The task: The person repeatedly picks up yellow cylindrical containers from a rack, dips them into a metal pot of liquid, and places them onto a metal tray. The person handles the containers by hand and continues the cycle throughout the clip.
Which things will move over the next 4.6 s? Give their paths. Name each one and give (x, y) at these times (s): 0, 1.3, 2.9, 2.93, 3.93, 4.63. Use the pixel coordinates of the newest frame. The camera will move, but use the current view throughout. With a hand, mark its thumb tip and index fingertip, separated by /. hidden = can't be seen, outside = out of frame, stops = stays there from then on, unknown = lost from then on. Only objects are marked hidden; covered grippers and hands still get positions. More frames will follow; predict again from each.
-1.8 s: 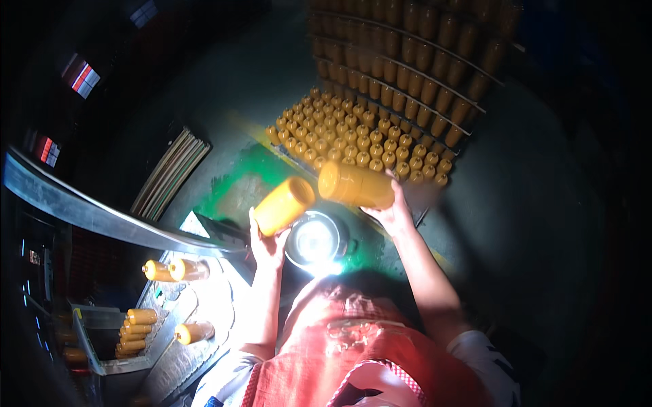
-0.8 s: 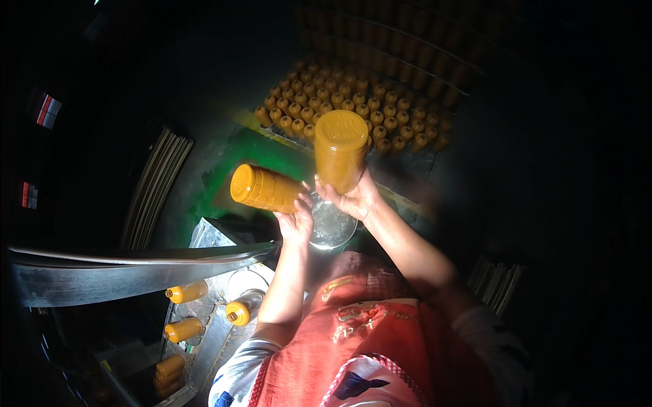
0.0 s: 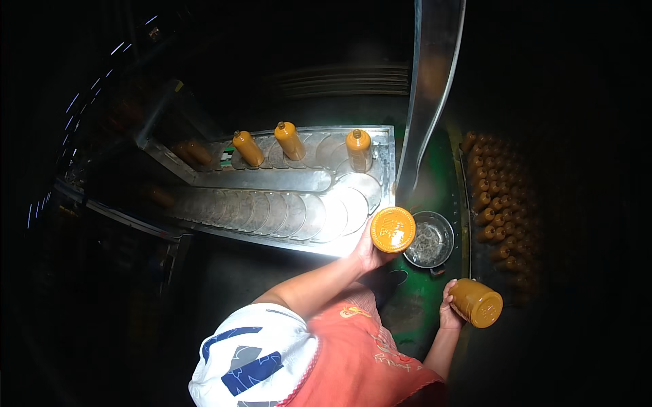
yellow cylindrical bottle: (391, 231) (269, 135) hidden hidden hidden hidden
yellow cylindrical bottle: (475, 302) (303, 205) hidden hidden hidden hidden
yellow cylindrical bottle: hidden hidden hidden hidden (508, 265) (509, 282)
left hand: (377, 214)/(400, 220) (269, 155)/(269, 143) (484, 248)/(488, 243) (482, 248)/(487, 242) (482, 246)/(489, 240) (469, 244)/(473, 228)
right hand: (476, 298)/(474, 283) (294, 217)/(292, 202) (480, 306)/(488, 303) (484, 298)/(493, 294) (499, 272)/(505, 265) (499, 295)/(508, 289)

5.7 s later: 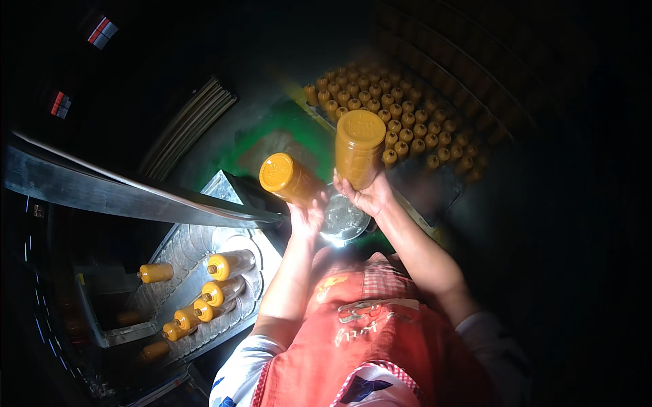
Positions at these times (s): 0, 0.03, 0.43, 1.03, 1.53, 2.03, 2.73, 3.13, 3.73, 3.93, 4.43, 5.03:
yellow cylindrical bottle: (291, 180) (290, 179) (288, 166) (316, 282) (179, 315) (158, 277) (139, 291) (139, 291) hidden hidden hidden hidden
yellow cylindrical bottle: (360, 149) (358, 149) (364, 152) (416, 267) (417, 306) (189, 310) (147, 286) (147, 286) hidden hidden hidden hidden
left hand: (286, 187)/(307, 179) (286, 186)/(306, 177) (287, 174)/(307, 167) (295, 252)/(313, 248) (160, 311)/(158, 300) (166, 272)/(157, 265) (193, 321)/(185, 309) (219, 306)/(210, 295) (286, 280)/(287, 272) (343, 254)/(347, 250) (427, 174)/(429, 164) (421, 172)/(427, 161)
right hand: (370, 154)/(340, 161) (369, 153)/(339, 160) (374, 155)/(342, 156) (414, 256)/(401, 244) (415, 296)/(404, 286) (195, 290)/(197, 273) (161, 286)/(153, 282) (273, 292)/(269, 287) (420, 300)/(419, 292) (440, 274)/(440, 265) (457, 254)/(461, 247) (463, 180)/(467, 167)

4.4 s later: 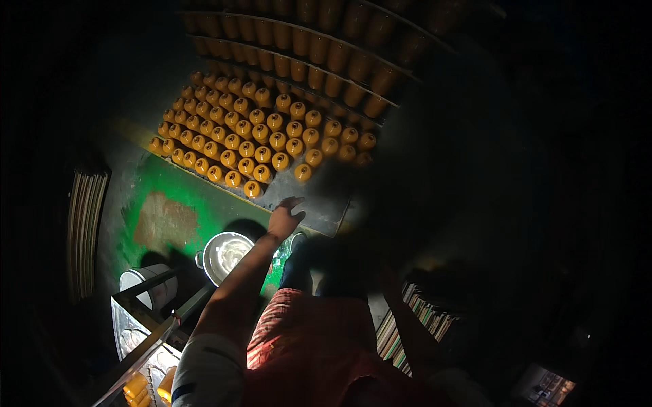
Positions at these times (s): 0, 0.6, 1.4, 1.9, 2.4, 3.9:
yellow cylindrical bottle: (303, 173) (300, 171) (296, 221) (238, 276) (175, 285) (194, 359)
yellow cylindrical bottle: hidden (367, 159) (377, 217) (331, 241) (219, 278) (310, 342)
left hand: (301, 215)/(300, 200) (308, 186)/(311, 171) (297, 235)/(294, 221) (226, 292)/(204, 274) (174, 300)/(185, 281) (192, 358)/(204, 349)
right hand: (374, 274)/(378, 263) (362, 171)/(362, 155) (385, 221)/(391, 208) (359, 242)/(361, 224) (243, 267)/(216, 281) (299, 336)/(279, 331)

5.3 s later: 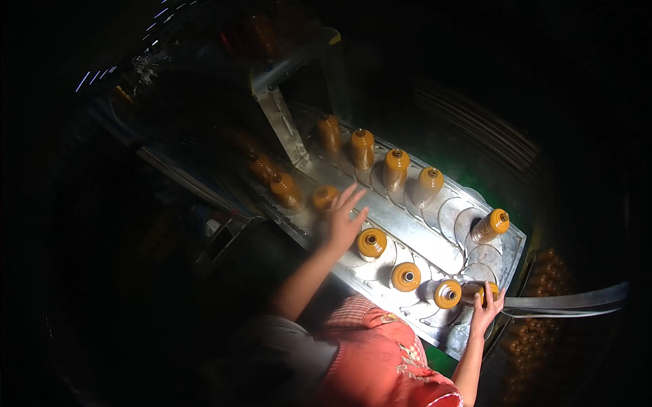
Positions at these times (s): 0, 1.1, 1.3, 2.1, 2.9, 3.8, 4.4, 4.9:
yellow cylindrical bottle: (508, 354) (508, 354) (508, 354) (508, 354) (507, 350) (515, 354) (523, 346) (524, 308)
yellow cylindrical bottle: (502, 371) (502, 371) (502, 371) (502, 371) (506, 369) (503, 395) (535, 375) (545, 339)
left hand: (366, 217)/(365, 199) (387, 250)/(384, 235) (441, 310)/(442, 306) (506, 341)/(503, 342) (497, 357)/(504, 356) (506, 357)/(511, 356) (529, 336)/(532, 319) (517, 307)/(521, 315)
right hand: (476, 301)/(487, 285) (465, 381)/(470, 376) (455, 395)/(460, 390) outside (491, 371)/(501, 366) (489, 401)/(494, 401) (531, 388)/(531, 380) (539, 345)/(535, 334)

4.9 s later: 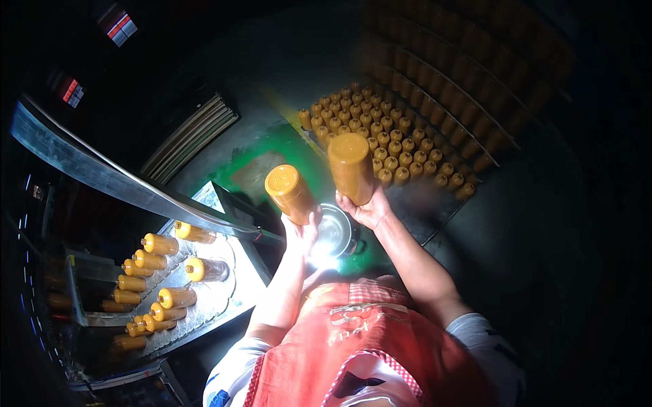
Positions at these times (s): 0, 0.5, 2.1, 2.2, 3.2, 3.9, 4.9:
yellow cylindrical bottle: (291, 194) (259, 188) outside outside (178, 377) (145, 337) hidden
yellow cylindrical bottle: (351, 168) (321, 168) (210, 300) (211, 297) (209, 348) (202, 329) (188, 299)
left hand: (286, 204)/(305, 196) (265, 198)/(285, 188) outside/(205, 404) outside/(204, 403) (174, 370)/(174, 361) (149, 322)/(141, 318) (149, 271)/(146, 266)
right hand: (368, 171)/(341, 179) (338, 171)/(307, 177) (207, 303)/(210, 313) (209, 300)/(211, 311) (211, 342)/(213, 337) (189, 303)/(194, 294) (203, 300)/(197, 293)

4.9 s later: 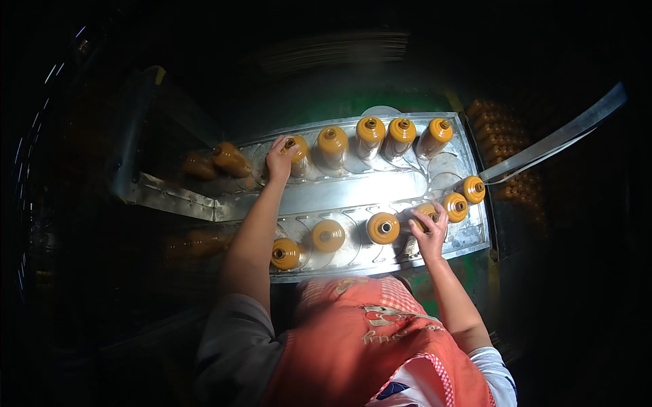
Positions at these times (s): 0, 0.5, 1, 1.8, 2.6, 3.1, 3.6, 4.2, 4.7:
yellow cylindrical bottle: (425, 219) (449, 219) (422, 230) (395, 222) hidden hidden hidden hidden hidden
left hand: (297, 147)/(291, 137) (348, 135)/(340, 119) (351, 136)/(345, 118) (351, 228)/(355, 212) (457, 285)/(455, 282) (500, 249)/(498, 249) (537, 222)/(536, 222) (526, 217)/(526, 215) (533, 214)/(533, 206)
right hand: (412, 224)/(415, 213) (441, 226)/(442, 210) (420, 234)/(424, 212) (389, 220)/(398, 207) (475, 283)/(475, 277) (478, 312)/(475, 310) (522, 284)/(519, 283) (532, 239)/(535, 236) (533, 230)/(535, 229)

